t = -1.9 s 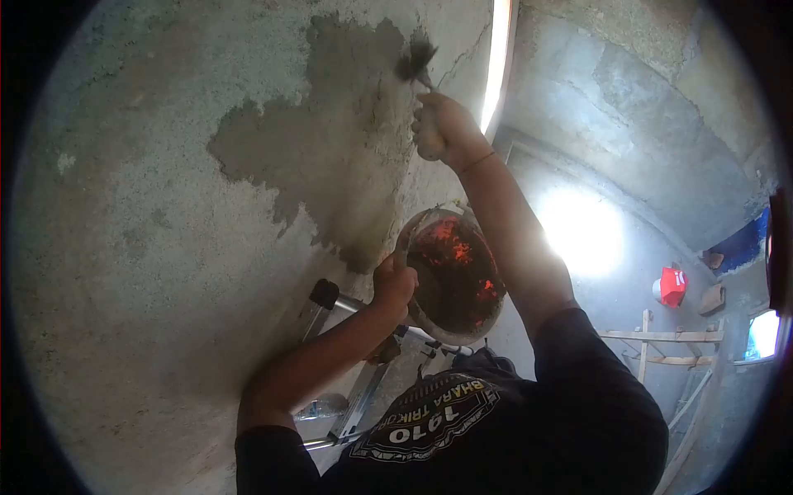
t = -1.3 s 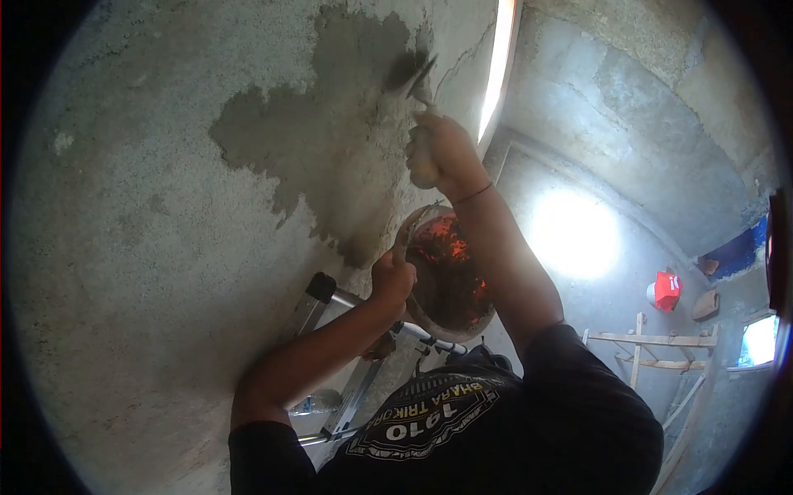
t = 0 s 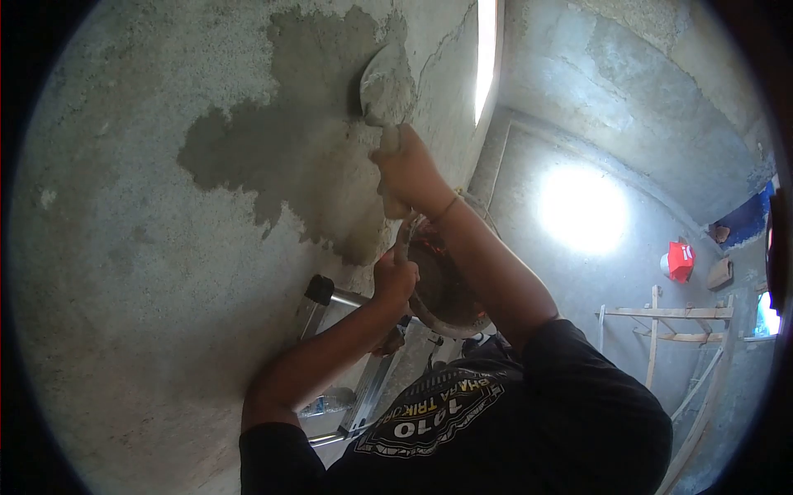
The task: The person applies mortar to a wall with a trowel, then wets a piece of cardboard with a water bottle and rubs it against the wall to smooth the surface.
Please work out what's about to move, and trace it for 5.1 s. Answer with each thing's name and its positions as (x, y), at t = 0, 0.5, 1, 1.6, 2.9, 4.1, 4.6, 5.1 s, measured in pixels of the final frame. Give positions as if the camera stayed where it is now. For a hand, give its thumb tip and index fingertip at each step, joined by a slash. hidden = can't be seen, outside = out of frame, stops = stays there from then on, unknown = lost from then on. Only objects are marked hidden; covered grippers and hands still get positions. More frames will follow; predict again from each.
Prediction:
mortar trowel with wooden handle: (392, 126) (392, 116) (403, 113) (408, 84) (471, 264) (493, 283) (467, 274) (466, 303)
mortar-coated orange bucket: (440, 280) (440, 278) (443, 278) (443, 273) (454, 279) (475, 274) (464, 273) (462, 270)
left hand: (415, 272)/(414, 255) (415, 271)/(416, 255) (417, 273)/(417, 257) (416, 271)/(418, 256) (423, 277)/(428, 261) (423, 277)/(432, 246) stops
right hand: (375, 153)/(390, 144) (371, 124)/(381, 120) (394, 110)/(392, 113) (400, 79)/(396, 86) (491, 270)/(487, 261) (525, 291)/(520, 280) (481, 305)/(484, 284) (492, 306)/(484, 316)

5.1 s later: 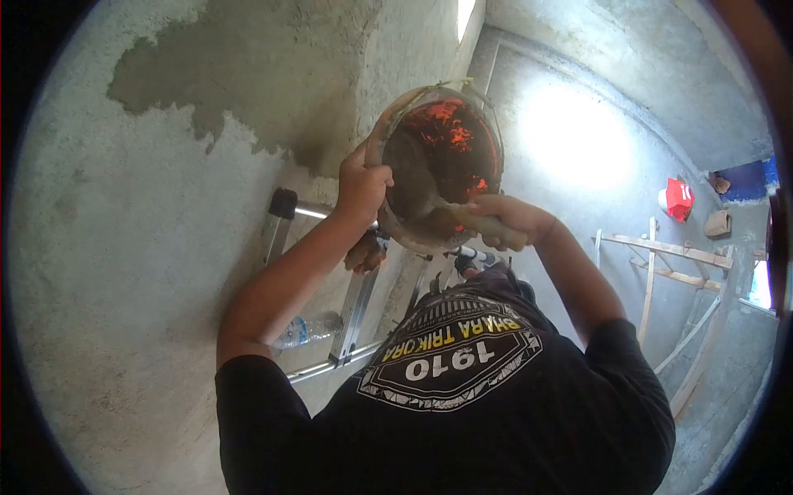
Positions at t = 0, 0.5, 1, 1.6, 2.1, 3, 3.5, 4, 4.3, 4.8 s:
mortar trowel with wooden handle: (444, 205) (491, 129) outside outside outside outside outside outside outside outside
mortar-coated orange bucket: (435, 167) (433, 167) (425, 167) (417, 162) (416, 165) (409, 166) (404, 172) (401, 174) (396, 175) (403, 179)
left hand: (387, 177)/(396, 147) (379, 167)/(380, 151) (382, 172)/(381, 158) (378, 164)/(379, 151) (380, 168)/(385, 147) (376, 166)/(383, 145) (375, 164)/(380, 142) (376, 165)/(381, 143) (374, 164)/(383, 139) (376, 167)/(384, 149)
right hand: (473, 208)/(464, 220) (517, 159)/(498, 170) outside/(374, 8) outside outside outside outside outside unknown

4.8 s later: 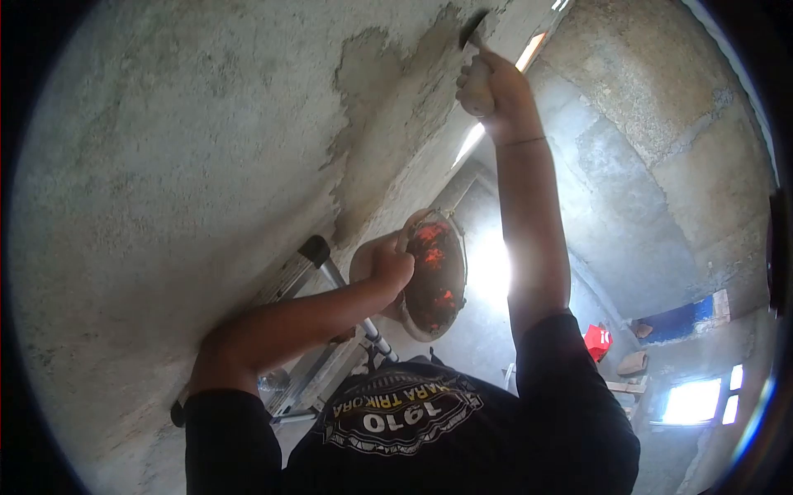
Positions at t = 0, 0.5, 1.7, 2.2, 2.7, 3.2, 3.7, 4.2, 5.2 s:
mortar trowel with wooden handle: (477, 59) (466, 71) (494, 60) (478, 71) (461, 114) (473, 116) (478, 106) (520, 167) (459, 287)
mortar-coated orange bucket: (419, 273) (423, 264) (428, 274) (426, 274) (428, 277) (427, 277) (427, 279) (438, 273) (443, 279)
left hand: (402, 256)/(412, 244) (399, 254)/(408, 231) (406, 262)/(408, 248) (408, 258)/(412, 249) (406, 261)/(410, 249) (406, 267)/(411, 253) (408, 264)/(413, 253) (408, 268)/(412, 255) (420, 266)/(428, 250)
right hand: (486, 49)/(473, 50) (469, 63)/(461, 70) (492, 65)/(481, 64) (472, 79)/(468, 78) (466, 107)/(453, 113) (481, 112)/(463, 115) (486, 103)/(471, 104) (531, 155)/(512, 146) (466, 303)/(460, 288)

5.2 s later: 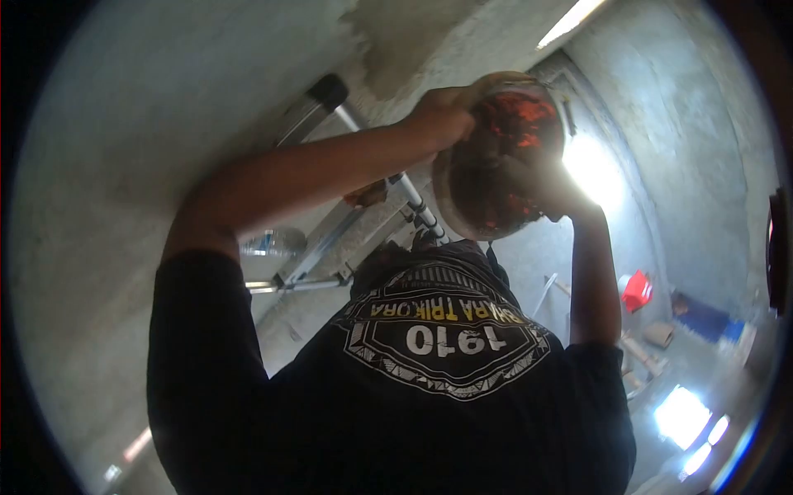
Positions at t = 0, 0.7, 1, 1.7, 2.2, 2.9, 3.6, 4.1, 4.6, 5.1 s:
mortar trowel with wooden handle: (518, 173) (500, 170) (496, 176) (507, 153) (484, 185) (491, 186) (475, 228) (437, 236) (413, 245) (401, 247)
mortar-coated orange bucket: (498, 155) (495, 140) (492, 139) (489, 126) (478, 182) (484, 171) (471, 213) (430, 238) (400, 250) (384, 256)
crumpled piece of brown cardboard: (367, 194) (367, 194) (362, 200) (470, 221) (281, 124) (296, 130) (297, 132) (307, 133) (311, 140) (309, 139)
left hand: (470, 130)/(485, 113) (466, 114)/(476, 91) (463, 112)/(475, 91) (460, 99)/(469, 84) (457, 116)/(465, 104) (457, 116)/(453, 103) (434, 225)/(434, 208) (392, 250)/(394, 237) (359, 261)/(362, 239) (337, 275)/(336, 254)
right hand: (522, 195)/(519, 174) (386, 250)/(372, 220) (364, 198)/(353, 188) (495, 221)/(491, 203) (318, 115)/(282, 119) (311, 132)/(293, 131) (298, 143)/(277, 136) (304, 129)/(284, 129) (296, 117)/(298, 118) (296, 116)/(304, 118)

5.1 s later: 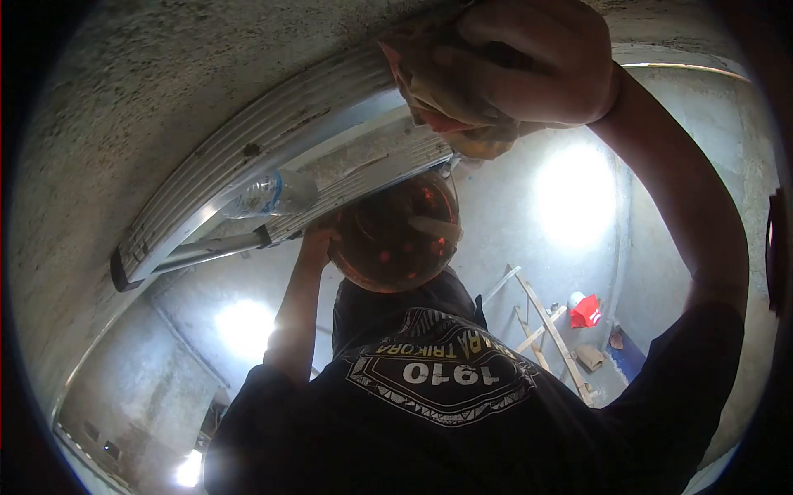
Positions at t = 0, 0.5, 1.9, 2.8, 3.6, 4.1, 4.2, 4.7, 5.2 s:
mortar-coated orange bucket: (394, 228) (370, 200) (358, 200) stops
crumpled piece of brown cardboard: (446, 93) (446, 89) (357, 230) hidden (377, 237) (499, 205) (529, 212) (607, 183) (629, 198)
left hand: (334, 237)/(337, 209) (319, 236)/(320, 204) (155, 258)/(130, 245) (164, 252)/(129, 244) (175, 249)/(132, 250) stops
right hand: (454, 43)/(481, 61) (453, 56)/(487, 67) (368, 232)/(371, 229) (362, 201)/(361, 192) (379, 234)/(362, 220) (528, 214)/(483, 169) (575, 219)/(524, 164) (673, 222)/(630, 152) (683, 221)/(648, 145)

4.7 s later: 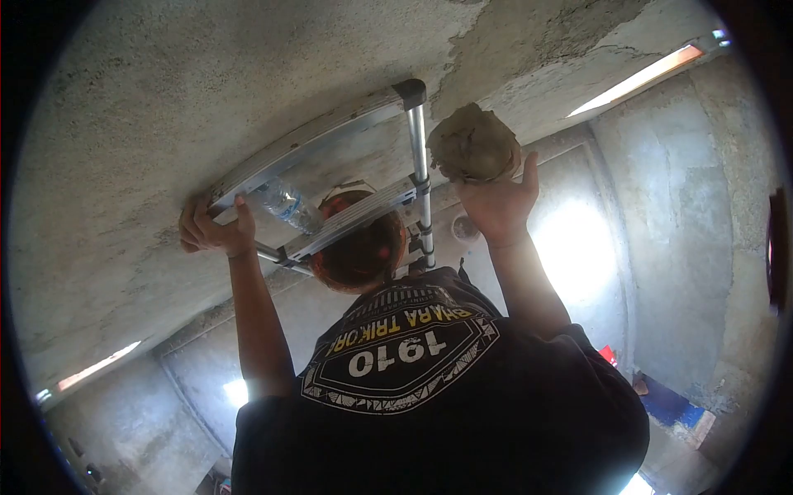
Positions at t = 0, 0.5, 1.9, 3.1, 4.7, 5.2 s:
crumpled piece of brown cardboard: (473, 146) (481, 144) (572, 70) (555, 69) (565, 29) (532, 72)
right hand: (535, 151)/(484, 125) (522, 138)/(488, 114) (574, 69)/(583, 65) (568, 64)/(570, 62) (585, 20)/(577, 15) (539, 67)/(526, 63)

